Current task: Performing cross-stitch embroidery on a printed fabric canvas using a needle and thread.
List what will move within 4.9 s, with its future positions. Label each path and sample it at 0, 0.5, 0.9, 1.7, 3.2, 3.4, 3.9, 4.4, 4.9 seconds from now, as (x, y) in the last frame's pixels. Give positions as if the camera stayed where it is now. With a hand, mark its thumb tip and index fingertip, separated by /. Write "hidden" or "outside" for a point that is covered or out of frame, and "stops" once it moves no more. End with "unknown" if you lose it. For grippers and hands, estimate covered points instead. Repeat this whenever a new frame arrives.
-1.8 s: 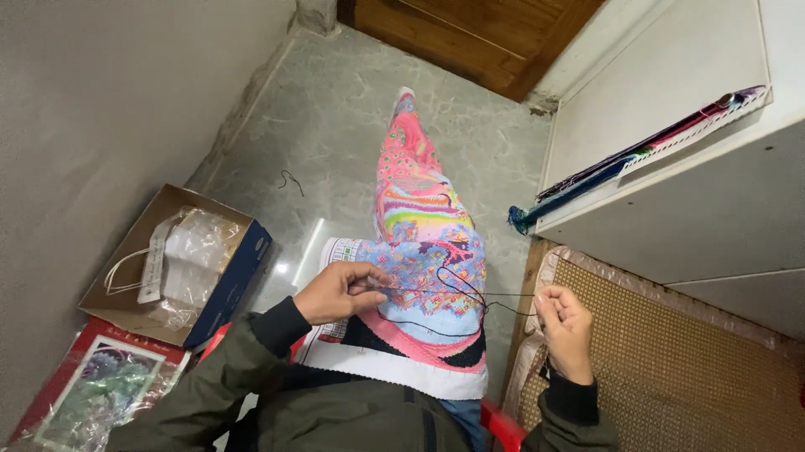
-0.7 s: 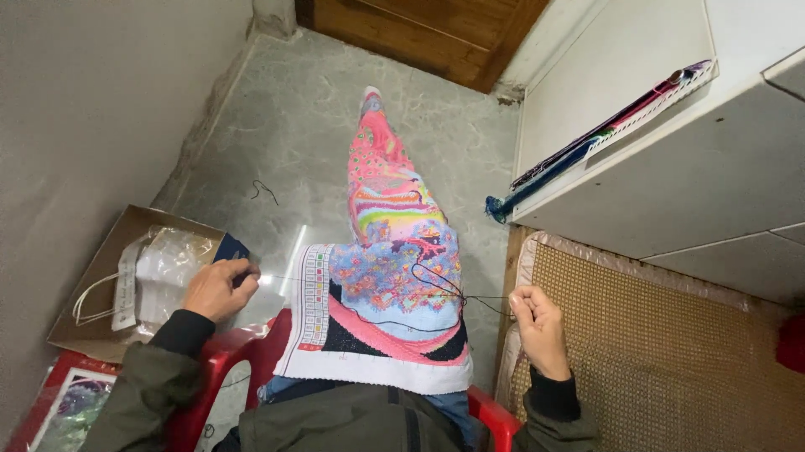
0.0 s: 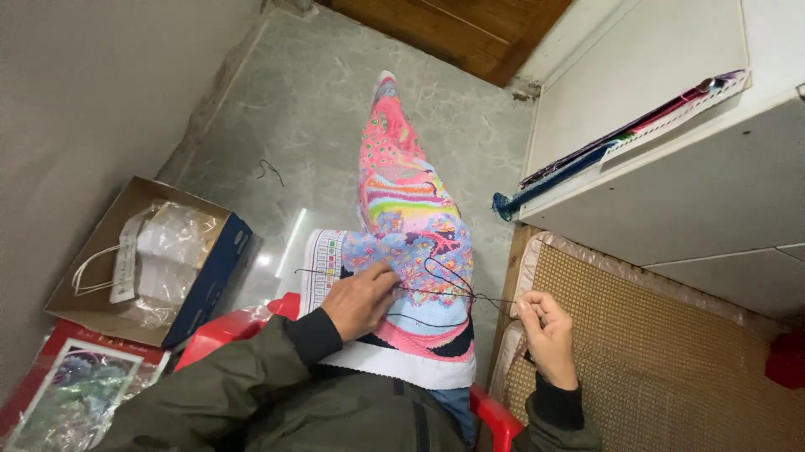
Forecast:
left hand: (396, 294)/(395, 281) (392, 289)/(388, 291) (397, 295)/(396, 279) (410, 300)/(414, 295) (258, 257)/(258, 260) (260, 265)/(256, 264) (381, 285)/(389, 270) (398, 301)/(403, 293) (392, 291)/(394, 293)
right hand: (521, 304)/(517, 306) (524, 305)/(519, 308) (526, 305)/(523, 308) (533, 311)/(530, 313) stops

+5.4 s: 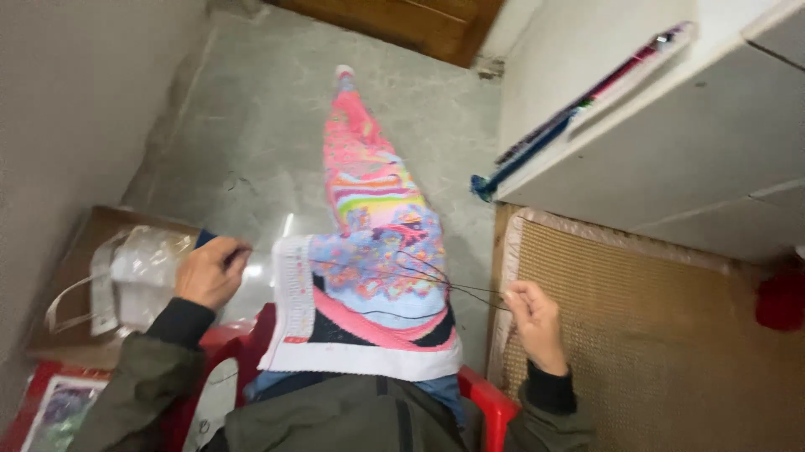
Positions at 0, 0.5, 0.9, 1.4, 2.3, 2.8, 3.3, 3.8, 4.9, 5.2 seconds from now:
black embroidery thread with needle: (428, 281) (407, 276) (405, 283) (345, 286) (344, 291) (382, 280) (390, 276) (373, 264) (401, 281) (439, 291)
left hand: (244, 253)/(247, 249) (243, 255)/(245, 259) (282, 299)/(291, 300) (275, 290)/(280, 296) (297, 289)/(302, 280) (271, 279)/(279, 273) (201, 248)/(203, 249) (196, 236)/(194, 233) (237, 216)/(229, 203) (420, 291)/(433, 271)
right hand: (509, 292)/(504, 287) (516, 289)/(521, 263) (328, 322)/(315, 274) (357, 290)/(355, 299) (359, 290)/(357, 298) (390, 295)/(380, 278) (452, 289)/(448, 276) (469, 281)/(465, 274) (476, 300)/(470, 300) (457, 299)/(451, 298)

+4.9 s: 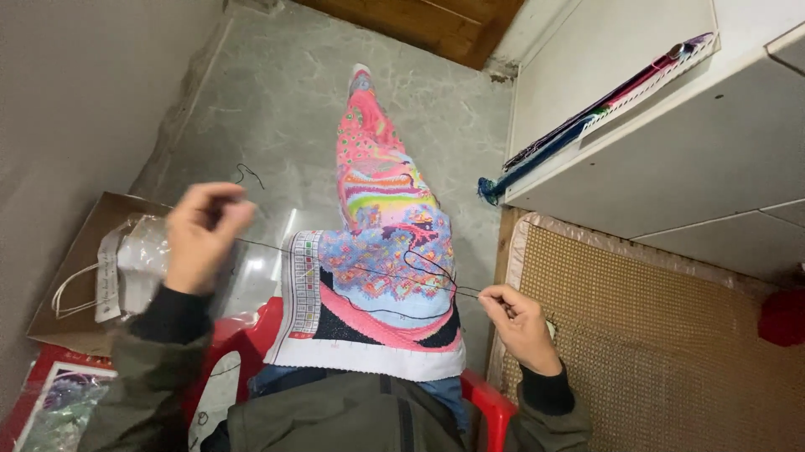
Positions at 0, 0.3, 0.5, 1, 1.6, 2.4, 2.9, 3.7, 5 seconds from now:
black embroidery thread with needle: (409, 279) (447, 290) (454, 290) (442, 289) (436, 286) (424, 306) stops
left hand: (250, 207)/(243, 194) (429, 290)/(443, 271) (458, 294)/(460, 292) (405, 293)/(397, 303) (378, 295)/(376, 302) (396, 347)/(397, 348) (395, 339)/(397, 340) (397, 334)/(397, 343) (392, 332)/(388, 343)
right hand: (483, 301)/(477, 301) (465, 300)/(459, 298) (464, 297)/(459, 295) (486, 284)/(480, 286) (473, 288)/(475, 272) (407, 340)/(402, 344) stops

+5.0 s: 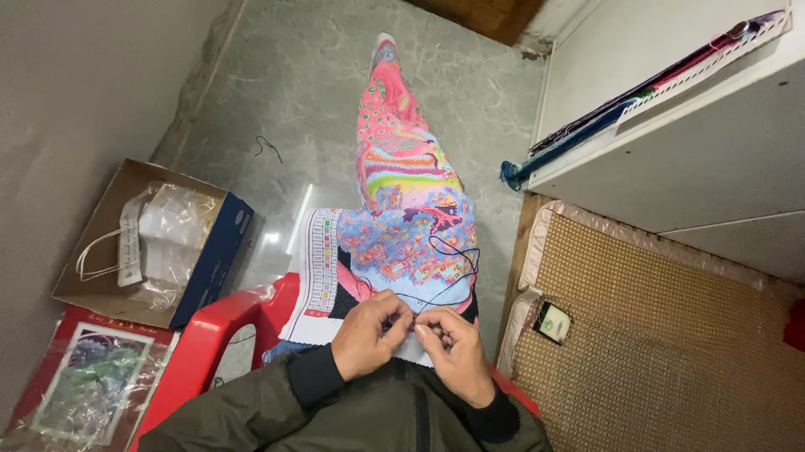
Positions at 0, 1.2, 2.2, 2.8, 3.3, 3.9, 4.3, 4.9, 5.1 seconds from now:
black embroidery thread with needle: (440, 294) (440, 292) (444, 294) (449, 297) (442, 300) (428, 302) (426, 301) stops
left hand: (408, 317)/(403, 327) (401, 303)/(397, 317) (403, 322)/(407, 319) (409, 320)/(416, 318) (392, 302)/(396, 304) (391, 305)/(398, 299) (390, 302)/(398, 299) (382, 295)/(390, 292) (386, 296)/(393, 293)
right hand: (420, 328)/(416, 329) (430, 319)/(434, 307) (432, 314)/(428, 318) (427, 319)/(426, 323) (433, 317)/(431, 322) (433, 314)/(429, 316) (430, 315)/(426, 315) (435, 317)/(433, 311) (432, 318)/(426, 307)

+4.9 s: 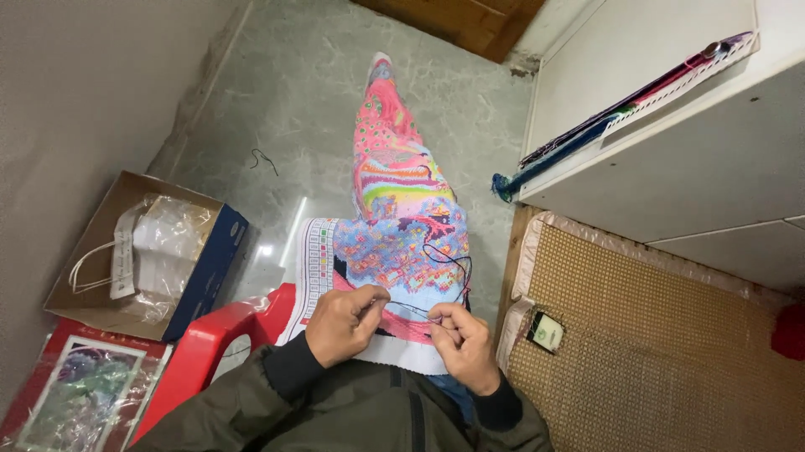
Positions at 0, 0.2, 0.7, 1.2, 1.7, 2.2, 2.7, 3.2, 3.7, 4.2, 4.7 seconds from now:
black embroidery thread with needle: (418, 309) (417, 308) (417, 309) (419, 309) (430, 299) (442, 308) (446, 310) (438, 312) (459, 259) (463, 272) (461, 271)
left hand: (380, 304)/(388, 301) (383, 305)/(390, 302) (377, 301)/(385, 297) (388, 312)/(394, 312) (376, 279)/(370, 272) (431, 312)/(438, 291) (430, 310)/(425, 323) (393, 292)/(399, 300) (368, 255)/(375, 226) (347, 263)/(355, 242) (368, 270)/(371, 256)
right hand: (432, 326)/(430, 320) (428, 327)/(422, 316) (436, 320)/(433, 327) (429, 322)/(426, 315) (455, 310)/(451, 314) (452, 312)/(447, 316) (460, 310)/(456, 311) (481, 304)/(474, 304) (520, 298)/(518, 297) (577, 296)/(578, 296) (574, 290)/(572, 292)

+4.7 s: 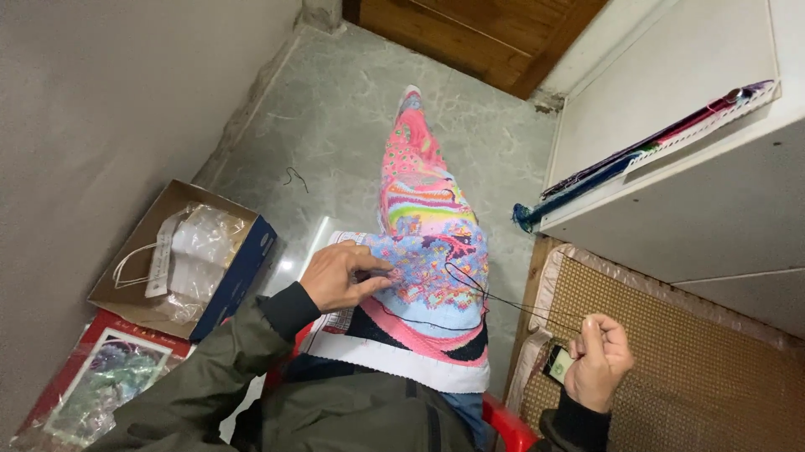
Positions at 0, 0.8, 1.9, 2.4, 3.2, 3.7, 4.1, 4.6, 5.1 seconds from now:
black embroidery thread with needle: (478, 291) (479, 292) (479, 294) (466, 289) (380, 273) (419, 326) (439, 314) (435, 310) (433, 325)
left hand: (390, 283)/(392, 271) (305, 248)/(302, 255) (426, 273)/(419, 276) (331, 257)/(328, 259) (311, 278)/(310, 280) (357, 375)/(362, 354) (435, 301)/(439, 315) (428, 301)/(440, 298) (434, 316)/(432, 323)
right hand: (590, 319)/(589, 321) (591, 325)/(589, 325) (578, 323)/(575, 323) (557, 317)/(553, 313) (405, 277)/(395, 273) (441, 307)/(428, 287) (437, 309)/(433, 275) (425, 328)/(437, 277) (413, 341)/(426, 279)

